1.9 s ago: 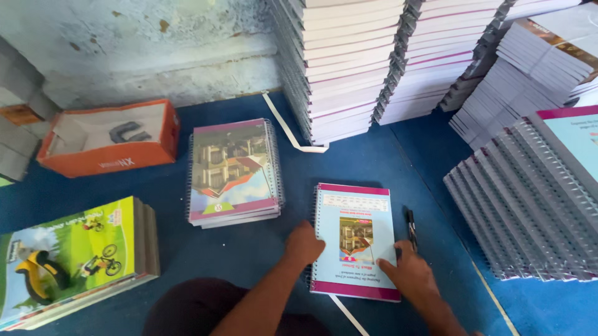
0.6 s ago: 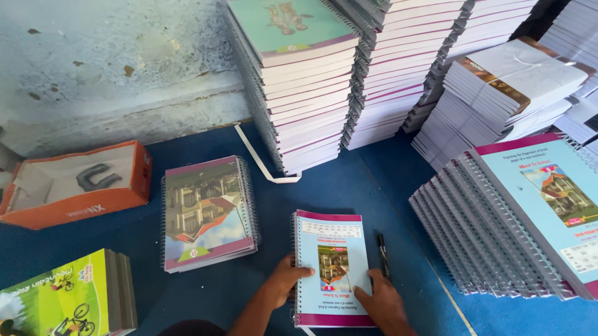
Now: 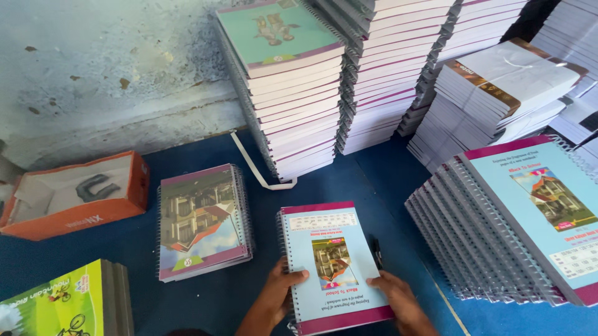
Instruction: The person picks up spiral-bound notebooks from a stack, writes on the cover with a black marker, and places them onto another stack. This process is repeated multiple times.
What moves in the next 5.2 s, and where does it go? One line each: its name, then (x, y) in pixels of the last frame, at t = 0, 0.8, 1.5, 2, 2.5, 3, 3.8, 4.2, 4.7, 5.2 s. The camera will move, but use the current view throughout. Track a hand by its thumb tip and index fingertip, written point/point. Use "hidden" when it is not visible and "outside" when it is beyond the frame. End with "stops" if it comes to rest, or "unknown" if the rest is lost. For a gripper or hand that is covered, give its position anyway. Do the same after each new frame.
spiral notebook with house picture: (334, 267) (471, 215) (584, 208) (566, 208) (561, 208) (553, 209) (479, 171) stops
left hand: (307, 272)/(303, 257) (436, 223)/(417, 200) (545, 218)/(536, 214) (530, 222)/(518, 218) (527, 223)/(514, 220) (526, 222)/(507, 218) (396, 233)/(406, 236) (317, 262)/(323, 263) (287, 274)/(288, 269) (257, 248)/(246, 255)
right hand: (371, 281)/(366, 278) (534, 232)/(527, 219) outside outside outside outside (472, 228)/(473, 210) (369, 267)/(366, 252) (356, 285)/(354, 271) (351, 289)/(349, 275)

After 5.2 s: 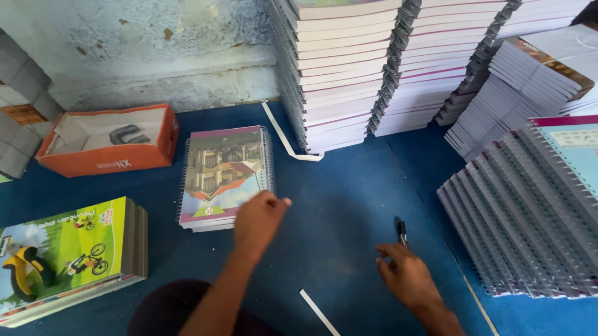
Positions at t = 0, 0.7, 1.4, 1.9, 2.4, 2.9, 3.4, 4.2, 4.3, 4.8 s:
spiral notebook with house picture: (224, 174) (232, 173) (230, 175) (247, 185) (271, 192) (320, 216) (321, 219) (349, 211) (366, 231) (373, 255)
left hand: (287, 203)/(275, 209) (210, 193)/(190, 190) (215, 197)/(192, 193) (224, 200)/(201, 200) (244, 204)/(228, 213) (282, 201)/(289, 214) (289, 207)/(296, 207) (319, 239)/(320, 224) (321, 252)/(325, 233) (308, 237)/(327, 227)
right hand: (379, 262)/(379, 248) (371, 266)/(370, 252) (271, 184)/(275, 191) (279, 198)/(277, 201) (301, 210)/(301, 197) (355, 242)/(353, 226) (351, 251)/(347, 240) (380, 242)/(365, 240) (397, 227)/(368, 236) (421, 234)/(399, 223)

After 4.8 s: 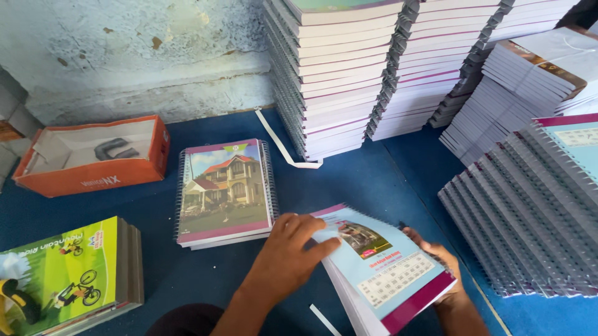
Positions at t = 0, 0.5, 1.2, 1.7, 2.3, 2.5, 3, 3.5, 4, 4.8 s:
spiral notebook with house picture: (381, 266) (355, 238) (356, 245) (352, 249) stops
black marker: (403, 226) (403, 226) (403, 226) (403, 226) (411, 246) (418, 247) (420, 252) (411, 278) (398, 286) (395, 288)
left hand: (317, 254)/(337, 243) (307, 235)/(297, 216) (311, 245)/(314, 239) (318, 252)/(314, 245) (320, 257)/(317, 252) (321, 262)/(315, 252) (327, 266)/(313, 253) stops
right hand: (426, 241)/(401, 231) (410, 256)/(395, 224) (398, 257)/(390, 233) (405, 252)/(409, 246) (404, 263)/(416, 268) (412, 254)/(420, 258) (403, 252)/(405, 254) (396, 270)/(388, 264) (378, 284)/(374, 280) (377, 288)/(374, 285)

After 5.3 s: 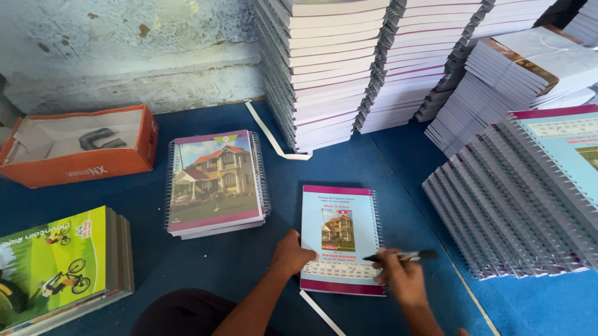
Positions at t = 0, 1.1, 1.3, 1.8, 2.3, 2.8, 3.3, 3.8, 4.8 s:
spiral notebook with house picture: (341, 239) (343, 238) (343, 237) (346, 232) (349, 236) (380, 222) (527, 170) outside outside
black marker: (400, 257) (400, 249) (399, 249) (399, 239) stops
left hand: (316, 255)/(303, 241) (316, 240)/(315, 240) (315, 242)/(313, 238) (314, 236)/(316, 236) (318, 241)/(316, 234) (338, 236)/(330, 227) (461, 173)/(443, 168) outside outside
right hand: (388, 253)/(381, 254) (397, 259)/(413, 272) (396, 259)/(413, 272) (391, 234)/(393, 245) (381, 243)/(371, 240) (423, 225)/(416, 216) (565, 170)/(545, 168) outside outside

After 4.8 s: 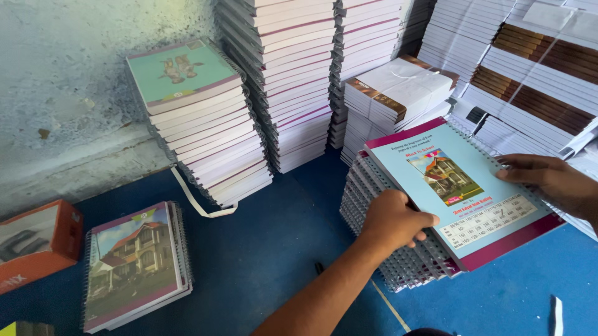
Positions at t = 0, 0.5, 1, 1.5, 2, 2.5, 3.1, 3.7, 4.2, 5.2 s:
spiral notebook with house picture: (456, 189) (452, 191) (452, 190) (373, 163) stops
spiral notebook with house picture: (132, 264) (132, 264) (132, 264) (132, 264) (132, 264) (132, 264) (132, 264) (132, 264) (135, 259) (144, 261)
left hand: (435, 220)/(428, 215) (432, 220)/(413, 212) (426, 218)/(405, 210) (359, 221)/(362, 223) (275, 253)/(283, 262) (226, 301)/(227, 293) (215, 298)/(198, 311) (104, 286)/(99, 282) (90, 299)/(92, 308) (109, 293)/(117, 294)
right hand: (497, 173)/(503, 166) (491, 175)/(493, 165) (489, 174)/(497, 166) (488, 157)/(491, 156) (353, 213)/(359, 199) (298, 272)/(304, 266) (295, 291)/(299, 285) (289, 293)/(294, 283) (289, 296)/(294, 287) (292, 300)/(297, 288)

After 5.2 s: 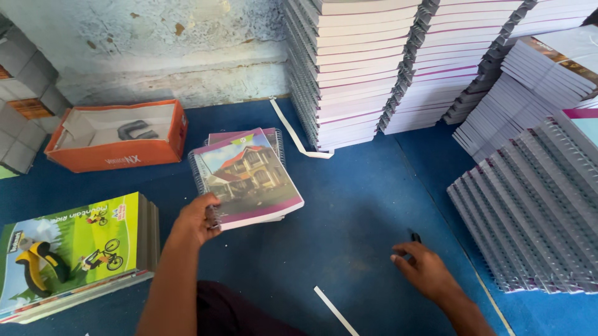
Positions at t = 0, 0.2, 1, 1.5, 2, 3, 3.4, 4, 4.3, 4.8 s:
spiral notebook with house picture: (246, 178) (248, 180) (256, 190) (261, 198) (276, 204) (336, 181) (333, 173) (363, 213) (358, 212) (358, 223)
left hand: (215, 197)/(219, 201) (221, 196)/(225, 201) (243, 210)/(248, 205) (242, 211)/(247, 210) (253, 211)/(254, 205) (347, 187)/(341, 183) (365, 184)/(356, 188) (328, 221)/(335, 220) (330, 226)/(326, 214) (328, 224)/(326, 216)
right hand: (394, 259)/(396, 251) (393, 260)/(395, 253) (319, 215)/(318, 221) (294, 219)/(290, 215) (312, 225)/(309, 220) (359, 233)/(360, 215) (376, 219)/(374, 205) (393, 222)/(402, 199) (392, 225)/(395, 213) (385, 237)/(391, 227)

